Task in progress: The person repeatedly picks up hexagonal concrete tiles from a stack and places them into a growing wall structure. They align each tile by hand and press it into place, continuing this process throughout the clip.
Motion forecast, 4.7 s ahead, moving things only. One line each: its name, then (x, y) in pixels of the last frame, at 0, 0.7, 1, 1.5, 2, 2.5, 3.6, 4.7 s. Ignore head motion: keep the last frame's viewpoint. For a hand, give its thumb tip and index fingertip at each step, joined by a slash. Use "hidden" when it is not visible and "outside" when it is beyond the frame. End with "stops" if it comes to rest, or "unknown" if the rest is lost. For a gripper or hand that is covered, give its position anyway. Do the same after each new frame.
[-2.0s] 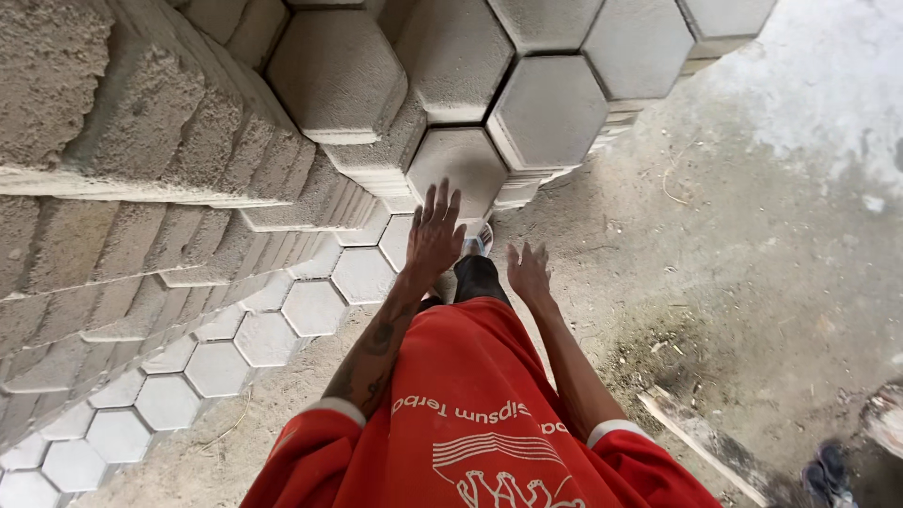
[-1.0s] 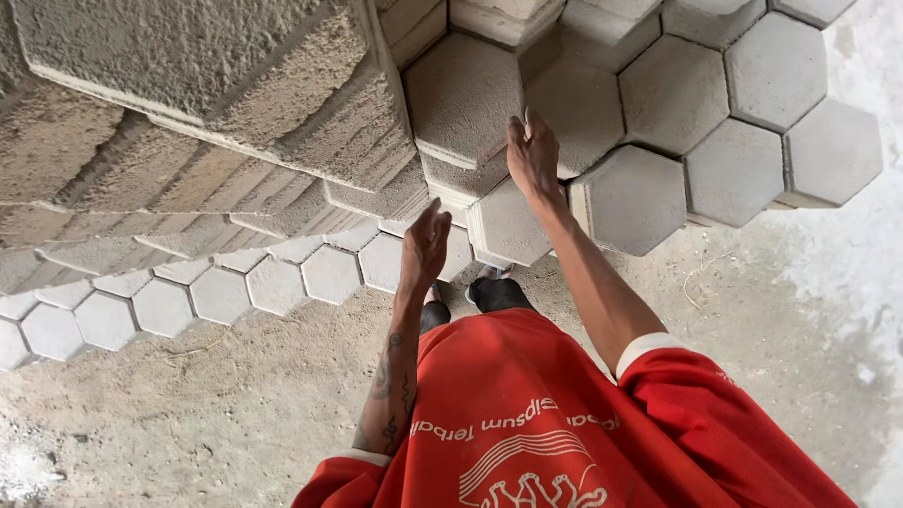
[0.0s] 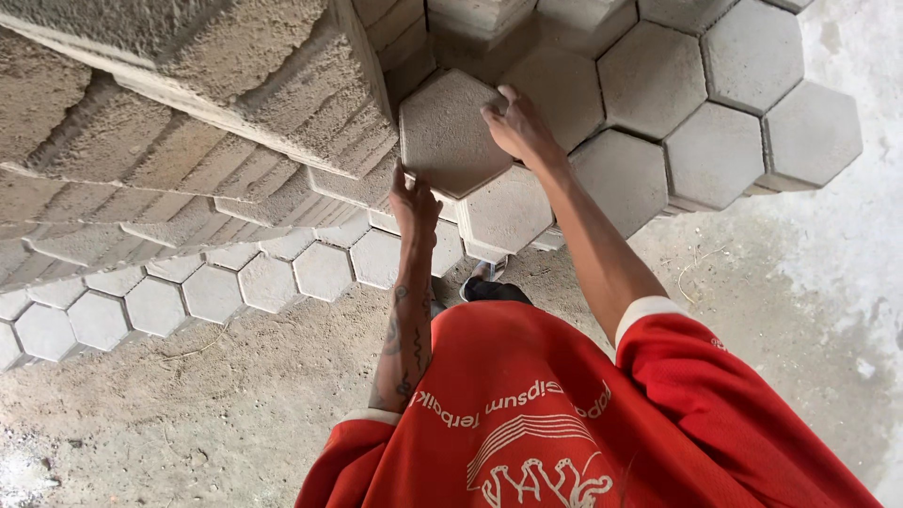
gray hexagonal concrete tile: (454, 133) (519, 229) (513, 226) (517, 225) (521, 220) (524, 202) (513, 208) (520, 208)
left hand: (419, 189)/(413, 156) (485, 227)/(469, 207) (485, 220)/(469, 201) (483, 270)/(498, 243) (491, 262)/(489, 247) (494, 246)/(506, 217) (482, 250)/(457, 210) (457, 252)/(442, 226)
right hand: (483, 107)/(501, 88) (555, 245)/(572, 232) (545, 247)/(562, 233) (508, 282)/(531, 250) (517, 270)/(533, 242) (518, 257)/(535, 224) (523, 218)/(538, 187) (493, 259)/(491, 234)

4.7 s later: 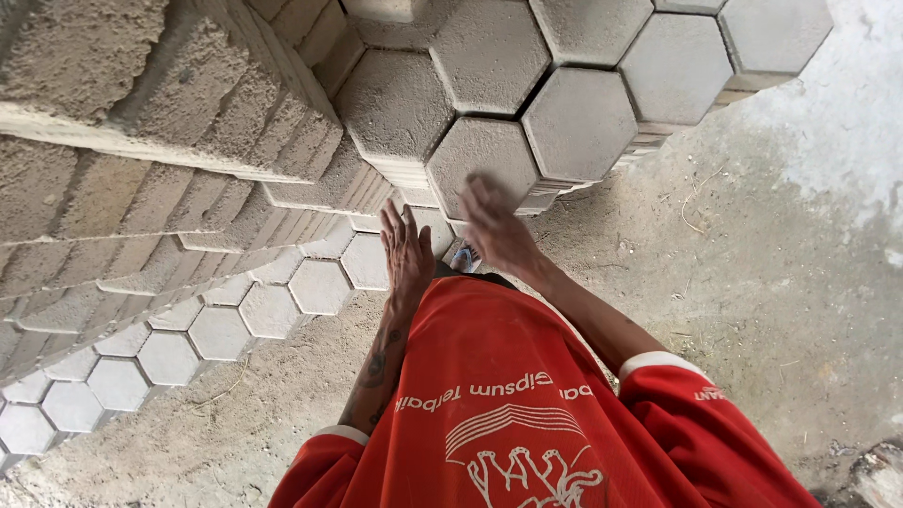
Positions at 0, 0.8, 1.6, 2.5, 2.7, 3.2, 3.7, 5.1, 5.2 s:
left hand: (426, 226)/(406, 205) (481, 241)/(443, 203) (538, 181)/(538, 134) (409, 256)/(382, 239) (333, 278)/(304, 250) outside outside outside outside
right hand: (465, 225)/(456, 200) (572, 162)/(613, 146) (573, 198)/(611, 174) (465, 265)/(481, 252) (407, 275)/(427, 256) outside outside outside outside

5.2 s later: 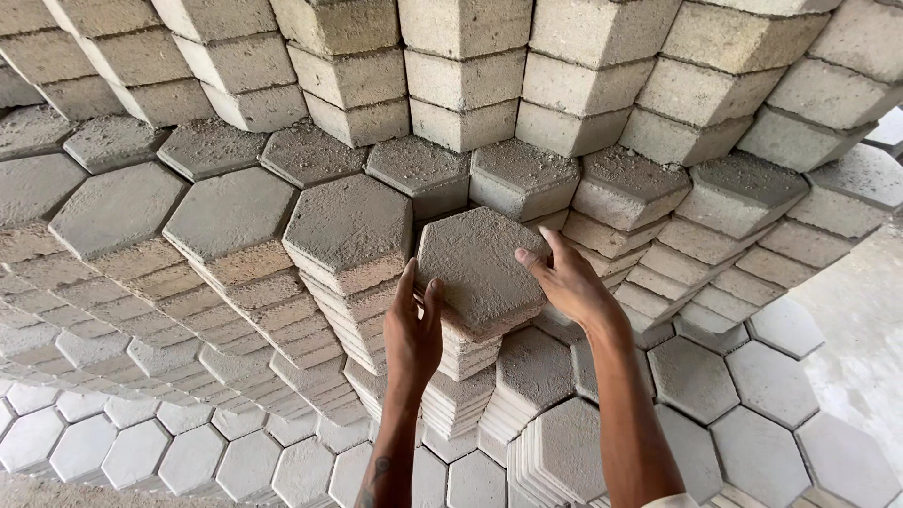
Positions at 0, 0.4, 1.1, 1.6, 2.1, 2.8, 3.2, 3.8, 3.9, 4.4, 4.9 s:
gray hexagonal concrete tile: (483, 265) (489, 275) (480, 351) outside (459, 490) (473, 470) (481, 459) stops
left hand: (435, 281)/(415, 262) (439, 300)/(415, 268) (415, 364)/(409, 324) (410, 500)/(411, 479) (437, 476)/(437, 465) (447, 471)/(450, 466) (452, 463)/(456, 457) (450, 465)/(447, 466) (436, 496)/(444, 482) outside (418, 372)/(423, 348)
right hand: (523, 247)/(543, 227) (531, 268)/(555, 241) (518, 378)/(547, 353) outside (479, 499)/(488, 504) (486, 490)/(490, 493) (494, 489)/(494, 481) (492, 486)/(487, 484) (486, 485)/(489, 488) outside (523, 304)/(531, 298)

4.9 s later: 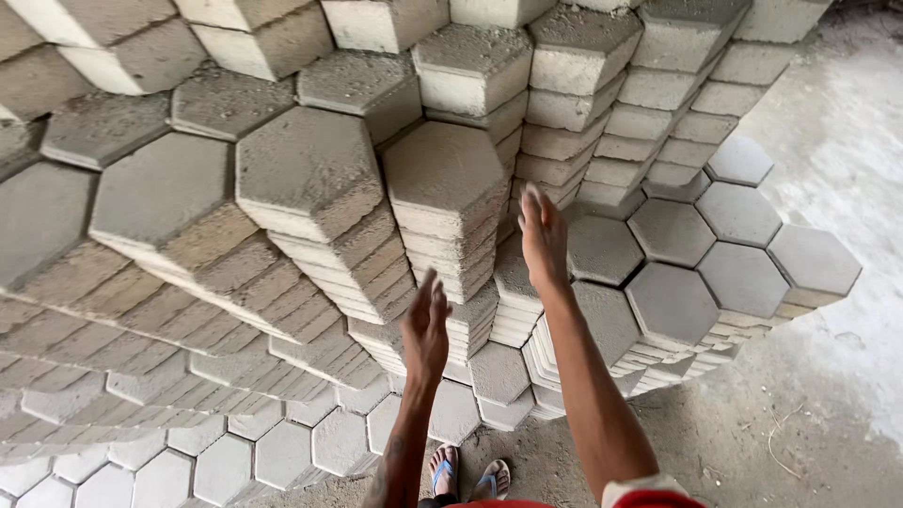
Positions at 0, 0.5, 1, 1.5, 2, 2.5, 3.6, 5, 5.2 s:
gray hexagonal concrete tile: (443, 165) (445, 194) (446, 191) (456, 205) (471, 244) (502, 407) (498, 390) (501, 368) (501, 369)
left hand: (440, 290)/(435, 268) (436, 248)/(403, 234) (434, 233)/(407, 228) (429, 231)/(397, 231) (427, 270)/(405, 236) (465, 407)/(460, 393) (473, 386)/(468, 380) (472, 379)/(475, 378) (475, 389)/(466, 392)
right hand: (526, 189)/(528, 185) (483, 242)/(494, 244) (487, 173)/(498, 169) (483, 178)/(503, 157) (529, 254)/(543, 231) (528, 411)/(539, 408) (519, 399)/(527, 396) (523, 390)/(525, 390) (522, 386)/(524, 391)

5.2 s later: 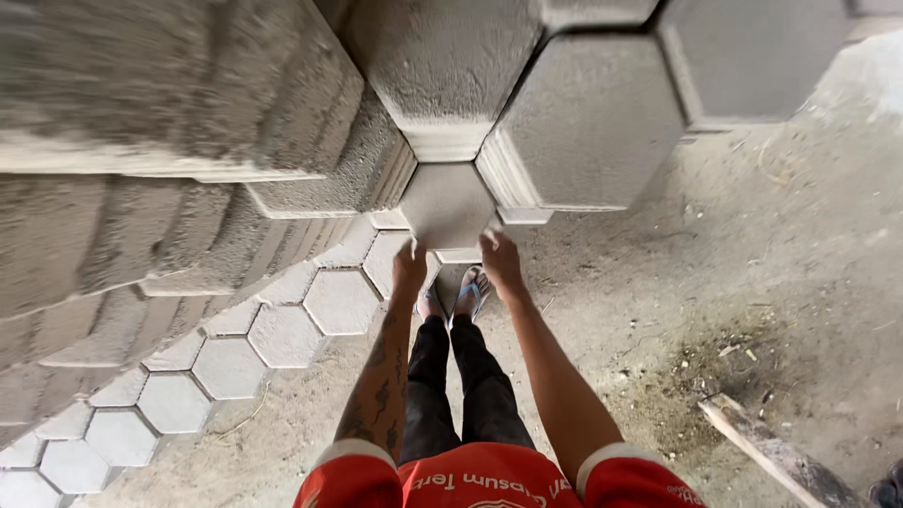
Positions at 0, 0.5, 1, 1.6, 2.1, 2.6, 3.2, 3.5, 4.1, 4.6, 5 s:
gray hexagonal concrete tile: hidden hidden hidden hidden hidden outside (231, 319) (434, 356) (454, 266) (449, 218) (450, 201)
left hand: (421, 239)/(411, 239) (419, 354)/(427, 337) outside unknown
right hand: (481, 230)/(486, 229) (452, 326)/(451, 318) unknown

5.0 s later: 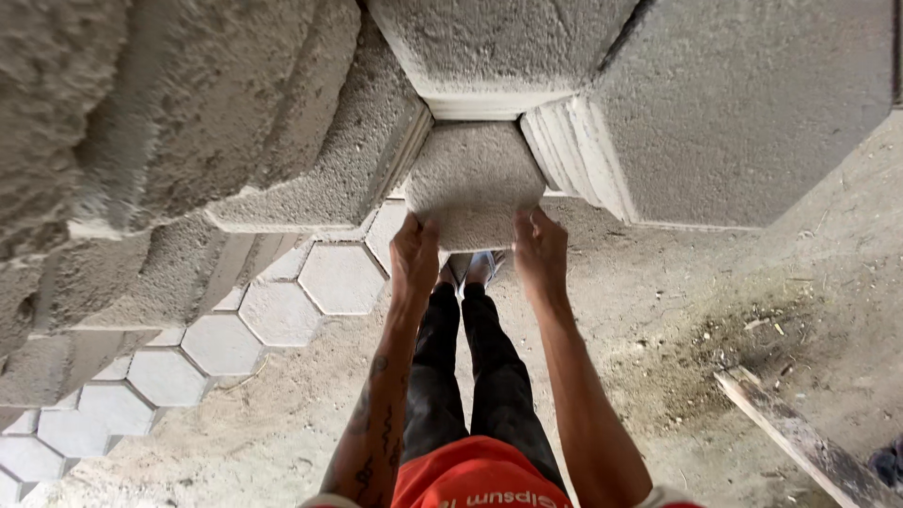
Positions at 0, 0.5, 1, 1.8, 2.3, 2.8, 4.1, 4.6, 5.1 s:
gray hexagonal concrete tile: hidden hidden hidden hidden hidden hidden (482, 288) (483, 236) (476, 188)
right hand: (527, 208)/(521, 203) (517, 220)/(514, 207) (519, 257)/(519, 246) unknown

